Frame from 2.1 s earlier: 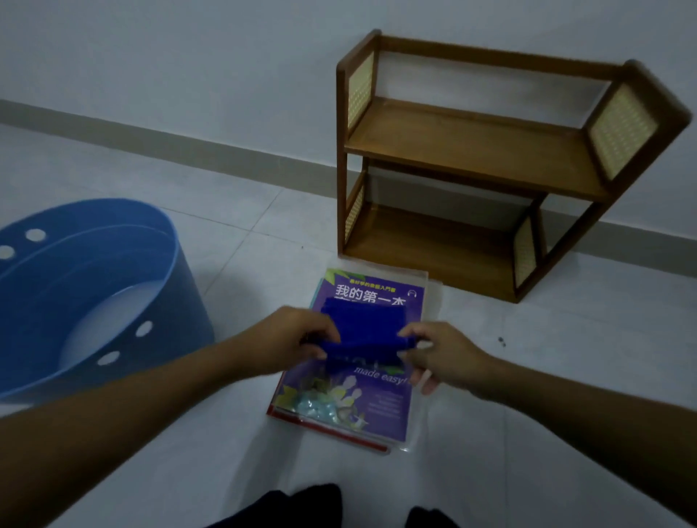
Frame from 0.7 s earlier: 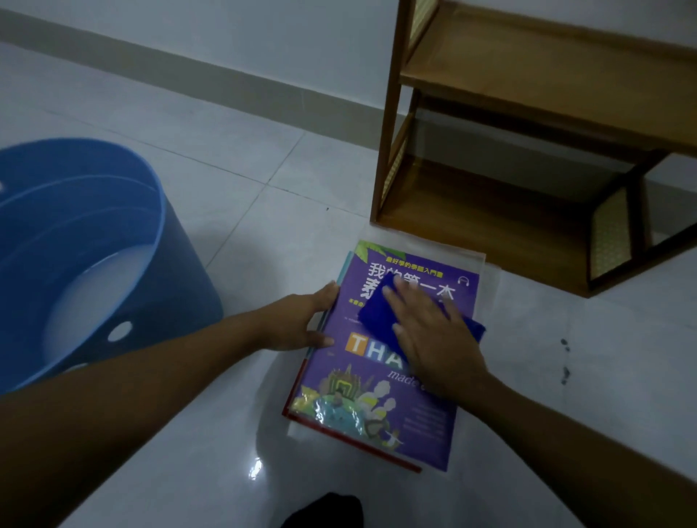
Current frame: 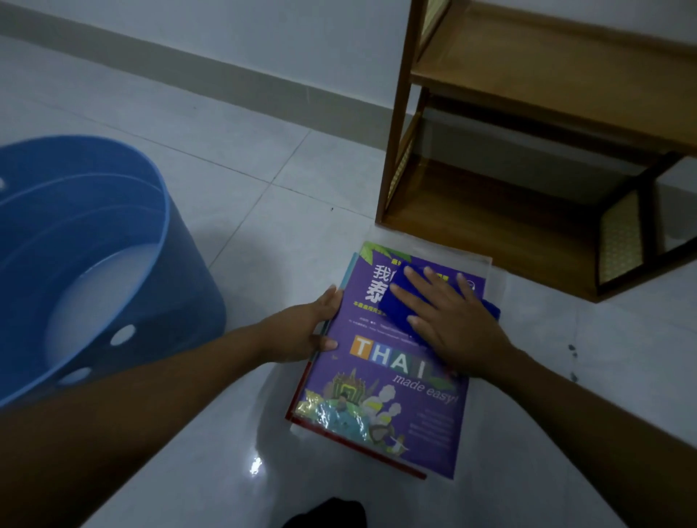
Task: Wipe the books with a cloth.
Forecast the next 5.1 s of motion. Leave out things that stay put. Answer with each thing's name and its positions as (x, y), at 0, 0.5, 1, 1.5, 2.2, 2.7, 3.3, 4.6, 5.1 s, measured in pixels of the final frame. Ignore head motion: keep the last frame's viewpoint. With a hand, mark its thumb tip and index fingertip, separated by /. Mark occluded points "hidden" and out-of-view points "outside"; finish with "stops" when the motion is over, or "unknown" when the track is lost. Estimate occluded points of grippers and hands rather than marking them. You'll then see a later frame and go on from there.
blue cleaning cloth: (436, 307) (388, 299) (419, 357) (425, 346) (391, 315) (437, 287) (481, 265) hidden hidden
left hand: (339, 340)/(343, 283) (353, 340)/(351, 291) (344, 339)/(344, 288) (346, 336)/(342, 292) (328, 305)/(324, 325) (347, 342)/(328, 327) (379, 331)/(366, 304) unknown
right hand: (414, 309)/(401, 275) (361, 301)/(353, 267) (383, 372)/(376, 334) (391, 347)/(392, 308) (366, 311)/(360, 276) (402, 295)/(407, 255) (485, 266)/(491, 258) unknown

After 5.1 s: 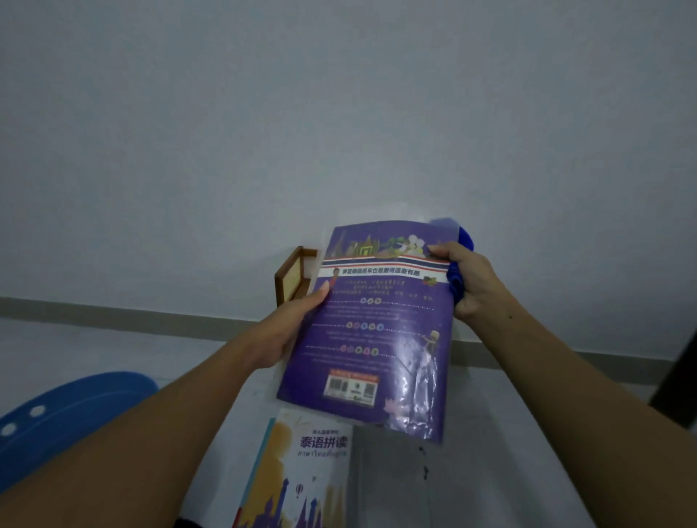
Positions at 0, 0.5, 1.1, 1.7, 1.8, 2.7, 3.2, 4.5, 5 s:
blue cleaning cloth: (460, 267) (454, 278) (377, 241) (377, 270) (356, 292) (370, 300) (363, 289) (411, 299) (442, 345)
purple "Thai made easy" book: (375, 324) (370, 322) (374, 329) (362, 299) (356, 289) (334, 274) (369, 297) (383, 327) (411, 365)
left hand: (334, 291)/(341, 310) (334, 281)/(336, 280) (331, 263)/(346, 270) (311, 258)/(324, 261) (303, 256)/(318, 256) (283, 248)/(299, 252) (320, 257)/(335, 256) (397, 324)/(394, 293) (440, 365)/(432, 337)
right hand: (420, 253)/(420, 257) (440, 251)/(435, 261) (349, 252)/(355, 215) (351, 290)/(346, 251) (341, 316)/(328, 276) (356, 332)/(352, 287) (352, 307)/(326, 281) (381, 258)/(389, 269) (424, 292)/(438, 293)

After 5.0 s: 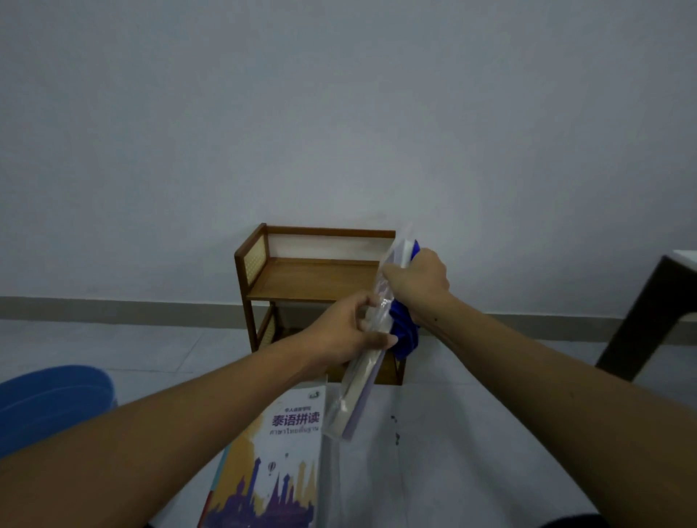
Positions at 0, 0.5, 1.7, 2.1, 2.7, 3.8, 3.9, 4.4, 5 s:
blue cleaning cloth: (405, 316) (468, 330) (451, 438) (448, 426) (321, 410) (312, 410) (301, 409) (303, 421) (291, 476)
purple "Thai made easy" book: (374, 337) (397, 370) (406, 475) (402, 469) stops
left hand: (400, 335)/(394, 308) (362, 372)/(354, 369) (374, 464)/(353, 449) (370, 464)/(357, 451) (268, 426)/(279, 408) (232, 512)/(229, 437) (232, 512)/(229, 439) (232, 514)/(227, 443) (226, 514)/(228, 442)
right hand: (386, 263)/(400, 264) (434, 305)/(433, 294) (433, 420)/(437, 419) (438, 406)/(445, 397) (320, 384)/(322, 369) (290, 404)/(296, 383) (274, 406)/(278, 384) (286, 417)/(289, 394) (278, 475)/(273, 452)

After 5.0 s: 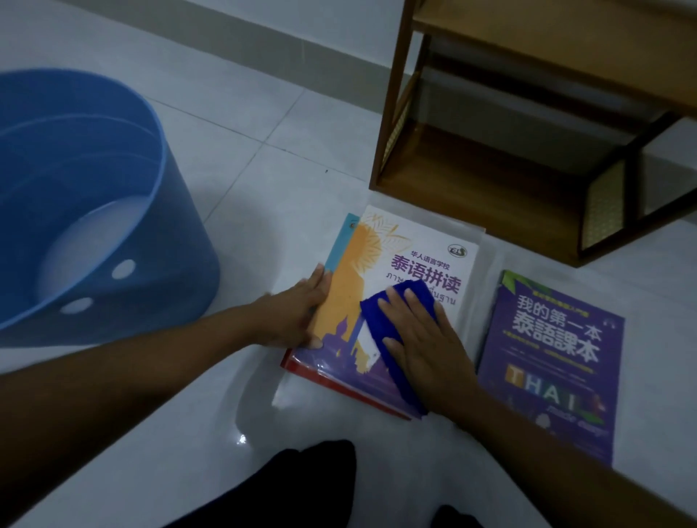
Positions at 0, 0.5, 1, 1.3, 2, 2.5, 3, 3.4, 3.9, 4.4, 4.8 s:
blue cleaning cloth: (408, 340) (356, 355) (379, 294) (387, 254) (469, 247) (435, 308) (437, 312) (509, 270) outside hidden hidden
white and orange book: (389, 308) (389, 308) (389, 308) (389, 308) (389, 308) (390, 302) (396, 301) (426, 281) outside outside hidden
left hand: (321, 346)/(331, 265) (305, 350)/(333, 265) (312, 352)/(326, 259) (314, 354)/(341, 274) (336, 330)/(341, 276) (354, 313)/(324, 280) (369, 299)/(349, 280) (410, 273)/(399, 244) unknown
right hand: (393, 334)/(388, 299) (339, 372)/(314, 345) (353, 290)/(347, 259) (357, 247)/(363, 214) (491, 227)/(493, 217) (455, 282)/(456, 260) (461, 287)/(461, 270) (526, 255)/(511, 242) unknown

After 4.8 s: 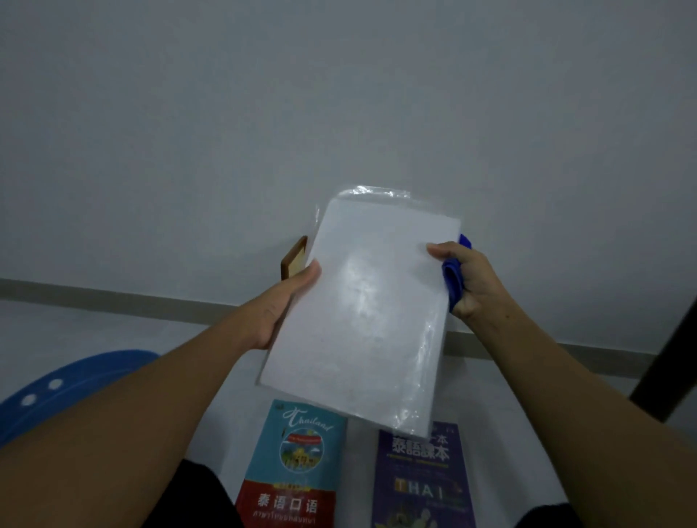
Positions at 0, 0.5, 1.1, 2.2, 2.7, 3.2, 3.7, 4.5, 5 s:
blue cleaning cloth: (455, 277) (428, 290) (384, 255) (370, 289) (333, 317) (350, 316) (329, 319) (331, 298) (387, 252)
white and orange book: (368, 310) (349, 327) (364, 334) (327, 277) (304, 268) (293, 268) (296, 268) (342, 293) (358, 328)
left hand: (322, 267)/(334, 288) (313, 288)/(318, 277) (322, 268)/(333, 261) (266, 255)/(273, 263) (240, 254)/(256, 260) (241, 257)/(253, 262) (244, 256)/(255, 259) (288, 249)/(303, 260) (319, 259)/(333, 266)
right hand: (424, 253)/(420, 245) (406, 260)/(409, 265) (351, 241)/(363, 213) (356, 278)/(346, 255) (310, 305)/(309, 275) (327, 300)/(328, 275) (325, 314)/(310, 287) (319, 307)/(292, 285) (369, 243)/(361, 212)

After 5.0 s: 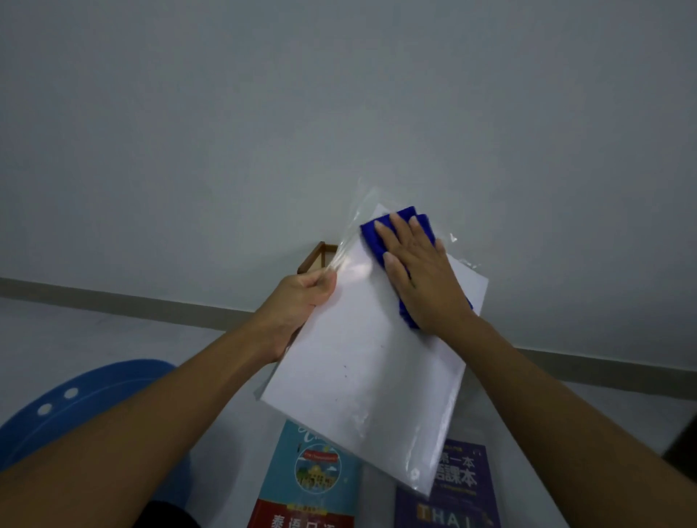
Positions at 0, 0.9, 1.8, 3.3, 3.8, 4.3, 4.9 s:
blue cleaning cloth: (412, 263) (344, 344) (404, 308) (519, 419) (507, 474) (500, 478) (482, 426)
white and orange book: (379, 348) (336, 284) (352, 346) (461, 457) (458, 499) (451, 500) (450, 505)
left hand: (337, 272)/(352, 279) (278, 249)/(296, 254) (348, 298)/(350, 296) (408, 456)/(408, 459) (421, 488)/(404, 493) (414, 488)/(398, 491) (393, 468)/(383, 468)
right hand: (391, 254)/(382, 219) (337, 359)/(316, 321) (413, 264)/(399, 286) (489, 398)/(491, 386) (488, 447)/(494, 438) (481, 453)/(489, 443) (483, 420)/(490, 414)

